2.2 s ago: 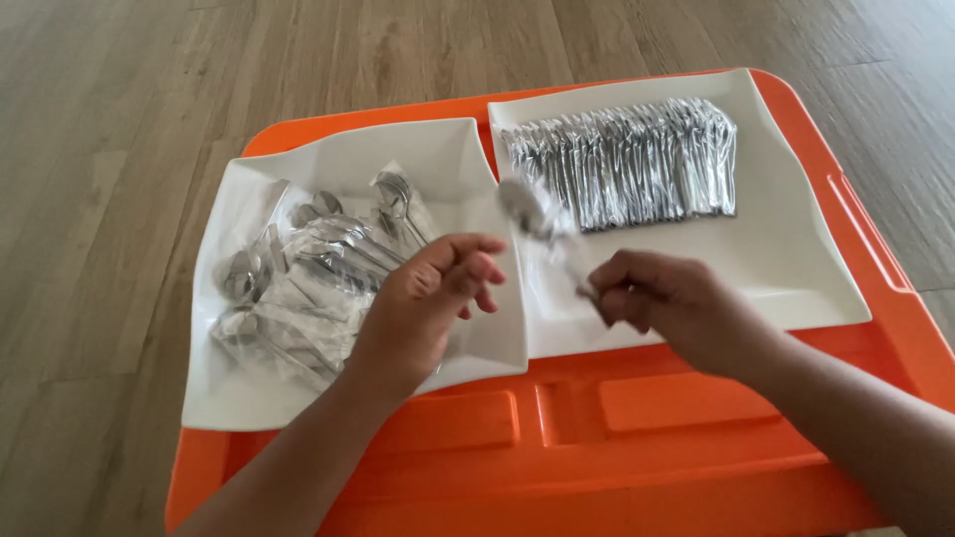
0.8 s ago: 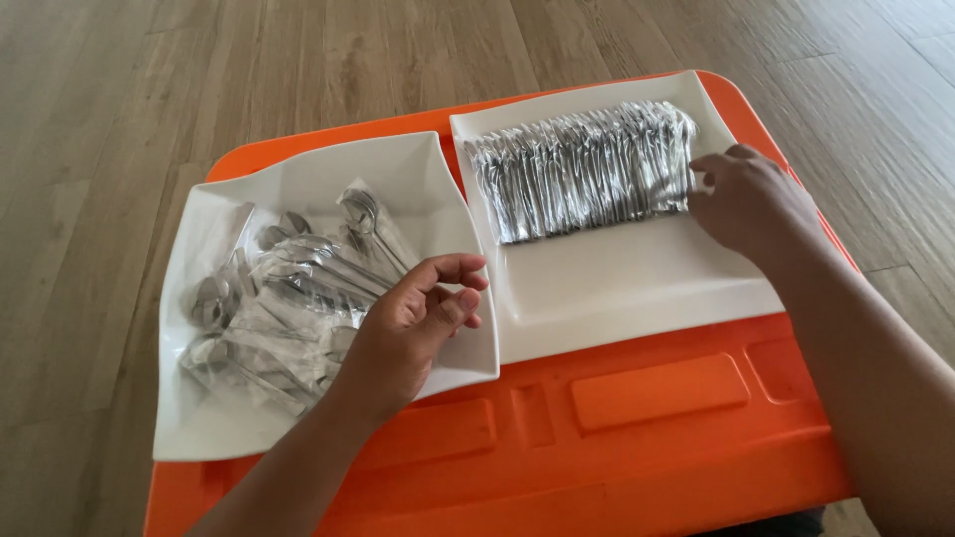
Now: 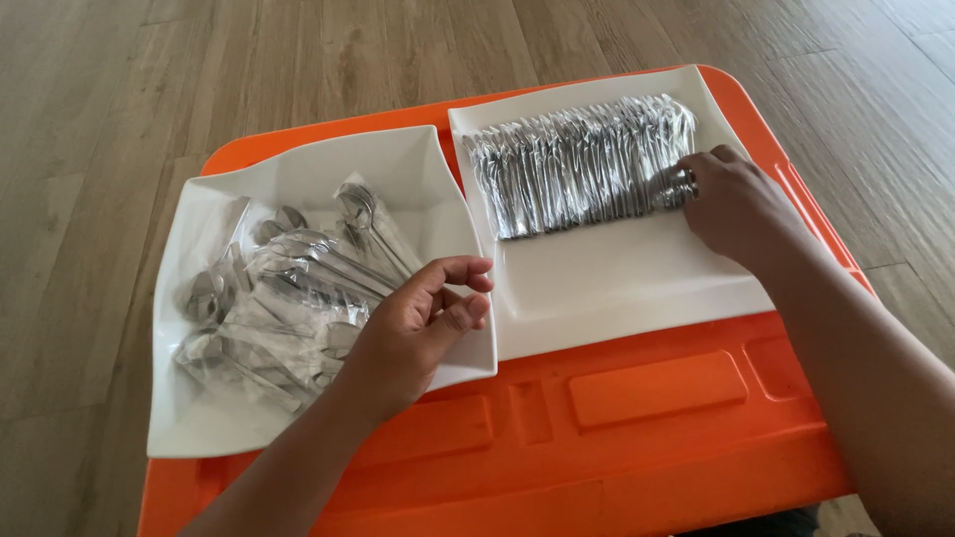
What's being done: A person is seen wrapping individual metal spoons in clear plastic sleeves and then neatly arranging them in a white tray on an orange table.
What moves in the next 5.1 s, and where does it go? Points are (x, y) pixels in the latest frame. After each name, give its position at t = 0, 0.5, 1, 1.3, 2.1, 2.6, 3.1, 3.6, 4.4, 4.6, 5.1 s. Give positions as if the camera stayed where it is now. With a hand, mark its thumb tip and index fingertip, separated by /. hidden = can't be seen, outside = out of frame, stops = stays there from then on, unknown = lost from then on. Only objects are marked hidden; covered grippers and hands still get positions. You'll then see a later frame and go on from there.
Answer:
metal spoon in clear plastic sleeve: hidden hidden hidden hidden (476, 273) (509, 270) (516, 273) (528, 277) (528, 250) (529, 257) (525, 249)
left hand: (478, 305)/(489, 276) (491, 315)/(497, 285) (434, 284)/(438, 273) (369, 302)/(396, 279) (378, 242)/(377, 239) (423, 261)/(432, 255) (439, 278)/(459, 255) (432, 275)/(446, 250) (450, 285)/(466, 298) (442, 274)/(451, 267) (415, 265)/(420, 227)
right hand: (696, 202)/(681, 164) (660, 216)/(671, 160) (639, 208)/(674, 140) (567, 284)/(564, 222) (564, 305)/(546, 258) (592, 264)/(575, 284) (598, 266)/(569, 244) (629, 254)/(610, 256) (631, 230)/(617, 230) (620, 236)/(605, 233) (631, 248)/(608, 228)

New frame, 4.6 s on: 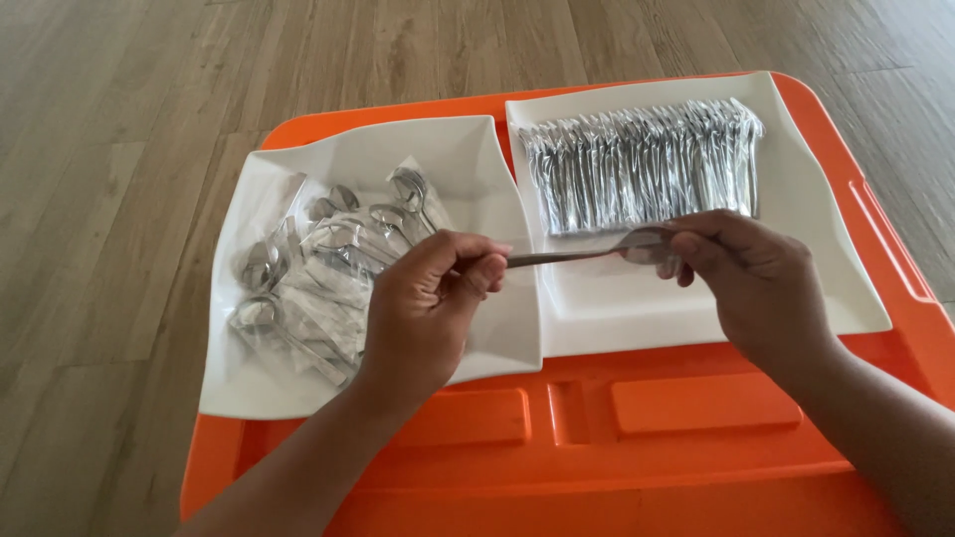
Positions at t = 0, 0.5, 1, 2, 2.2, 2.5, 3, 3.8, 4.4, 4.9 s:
metal spoon in clear plastic sleeve: (585, 255) (581, 246) (575, 266) (572, 267) (572, 276) (569, 261) (573, 267) (560, 269) (545, 300) (551, 303)
left hand: (499, 264)/(506, 258) (471, 252)/(477, 215) (490, 252)/(502, 266) (494, 270)/(498, 265) (496, 281)/(499, 277) (493, 264)/(507, 253) (471, 249)/(486, 254) (451, 240)/(468, 242) (487, 259)/(505, 255) (495, 264)/(512, 267)
right hand: (681, 242)/(664, 237) (691, 256)/(668, 232) (684, 278)/(663, 264) (660, 277)/(645, 257) (662, 277)/(647, 260) (659, 272)/(649, 248) (681, 268)/(675, 275) (681, 299)/(651, 295) (623, 346)/(600, 324) (623, 327)/(605, 323)

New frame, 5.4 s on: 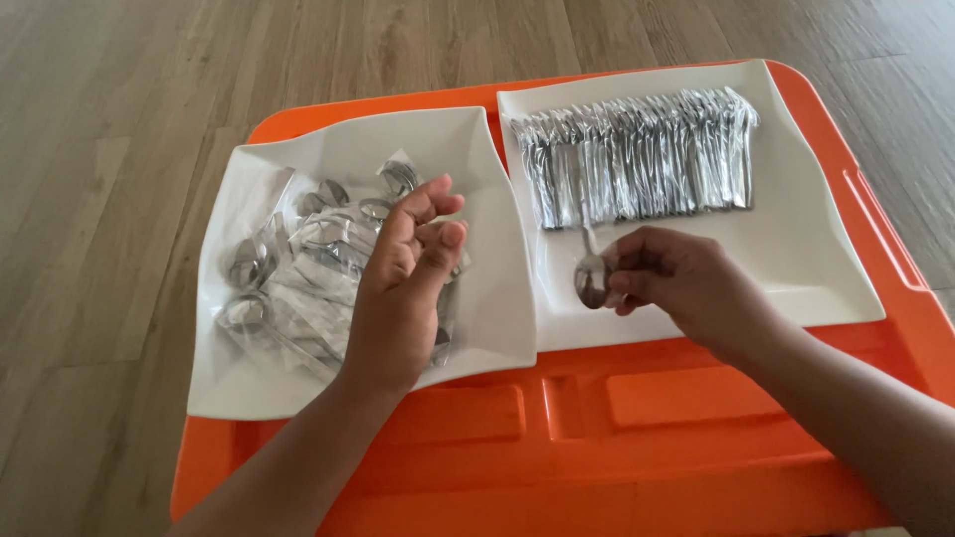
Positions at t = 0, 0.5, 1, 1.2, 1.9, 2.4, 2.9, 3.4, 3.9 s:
metal spoon in clear plastic sleeve: (586, 233) (561, 236) stops
metal spoon in clear plastic sleeve: hidden hidden hidden hidden hidden hidden (412, 265) (375, 223) (502, 261)
left hand: (449, 231)/(451, 186) (477, 251)/(465, 202) (485, 262)/(475, 207) (481, 261)/(474, 205) (436, 248)/(441, 235) (450, 242)/(446, 240) (412, 225)/(414, 232) (304, 190)/(305, 190) (428, 255)/(434, 262)
right hand: (617, 278)/(605, 270) (592, 281)/(585, 245) (583, 276)/(571, 250) (579, 281)/(569, 255) (610, 287)/(600, 222) (605, 301)/(593, 219) (598, 306)/(581, 235) (597, 309)/(579, 256) (592, 332)/(596, 223)

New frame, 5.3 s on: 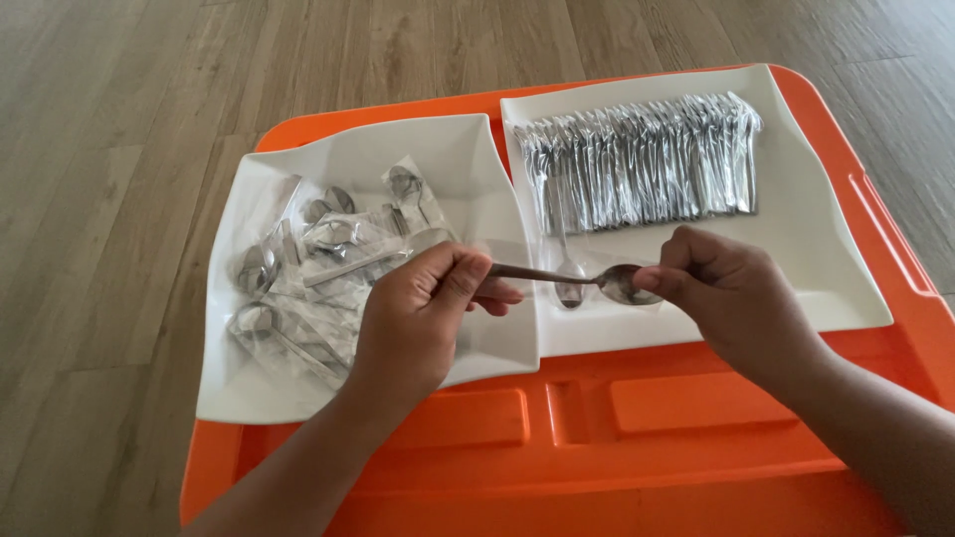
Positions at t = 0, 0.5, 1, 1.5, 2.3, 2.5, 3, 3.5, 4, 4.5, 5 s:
metal spoon in clear plastic sleeve: (564, 277) (562, 279) (579, 257) (573, 254) (572, 279) (572, 276) (577, 279) (572, 265) (579, 263) (561, 300) (587, 325)
left hand: (482, 258)/(495, 280) (474, 256)/(481, 281) (492, 275)/(504, 264) (486, 264)/(497, 275) (502, 275)/(522, 300) (515, 287)/(531, 307) (514, 293)/(531, 314) (486, 273)/(521, 305) (498, 278)/(524, 306) (497, 267)/(518, 296) (522, 292)/(529, 305)
right hand: (646, 274)/(676, 298) (662, 273)/(689, 288) (673, 275)/(670, 293) (650, 264)/(626, 255) (661, 267)/(656, 293) (664, 264)/(658, 291) (666, 260)/(682, 268) (667, 268)/(678, 287) (677, 270)/(708, 289) (634, 306)/(653, 314) (615, 338)/(615, 346)

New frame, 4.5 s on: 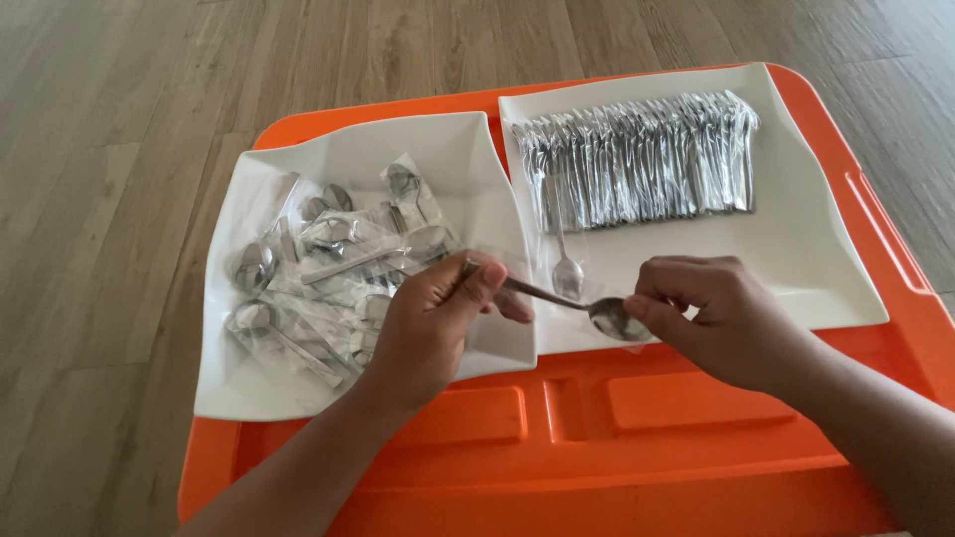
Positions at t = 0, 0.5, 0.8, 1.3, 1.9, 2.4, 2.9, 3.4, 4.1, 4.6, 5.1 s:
metal spoon in clear plastic sleeve: (558, 298) (584, 323) (597, 364) (608, 403) (616, 309) (570, 279) (574, 289) (565, 279) (556, 277) (562, 260) (577, 250)
left hand: (494, 265)/(515, 294) (519, 290)/(526, 303) (547, 327)/(551, 332) (575, 354)/(580, 351) (580, 369)/(589, 316) (490, 267)/(491, 269) (483, 261)/(490, 257) (477, 250)/(492, 251) (472, 252)/(485, 231) (483, 254)/(482, 283) (499, 283)/(485, 306)
right hand: (630, 304)/(650, 312) (611, 336)/(612, 344) (609, 350)/(609, 347) (605, 363)/(630, 367) (677, 256)/(656, 275) (654, 286)/(647, 312) (657, 279)/(660, 307) (643, 297)/(664, 316) (631, 304)/(645, 319) (650, 280)/(664, 299) (670, 254)/(675, 277)

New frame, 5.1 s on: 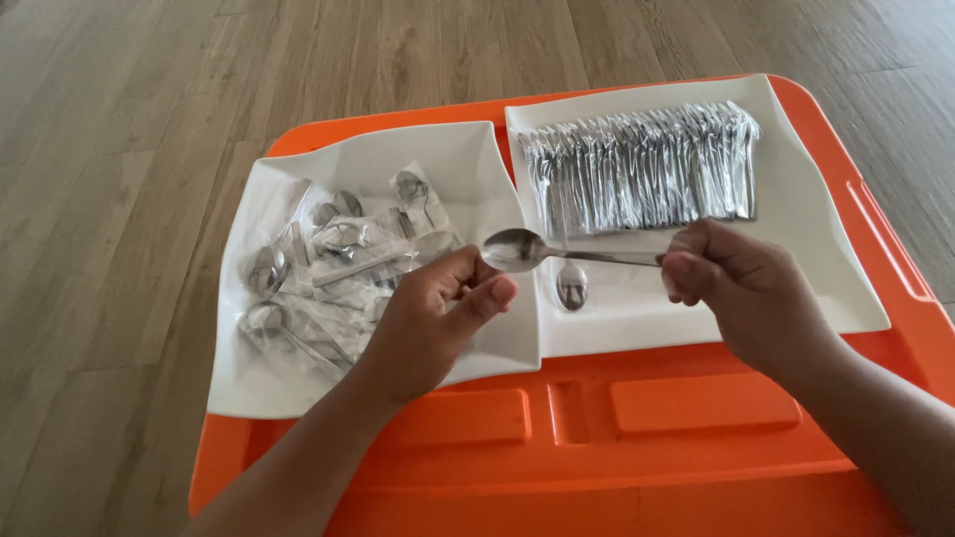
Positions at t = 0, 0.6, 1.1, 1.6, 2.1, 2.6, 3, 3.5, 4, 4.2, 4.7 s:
metal spoon in clear plastic sleeve: (582, 255) (564, 274) (572, 280) (568, 279) (577, 275) (586, 264) (582, 255) (574, 273) (568, 279) (595, 269) (616, 267)
left hand: (506, 286)/(491, 309) (500, 273)/(495, 295) (489, 262)/(506, 267) (480, 252)/(503, 282) (494, 265)/(499, 286) (500, 263)/(500, 287) (499, 270)/(489, 293) (493, 264)/(483, 284) (485, 255)/(494, 257) (539, 317)/(526, 264) (530, 312)/(538, 304)
right hand: (673, 260)/(679, 283) (658, 289)/(674, 301) (672, 273)/(661, 309) (658, 296)/(657, 310) (662, 280)/(663, 303) (677, 268)/(664, 288) (669, 260)/(657, 284) (658, 278)/(660, 298) (659, 279)/(658, 298) (691, 251)/(672, 277) (682, 247)/(661, 263)

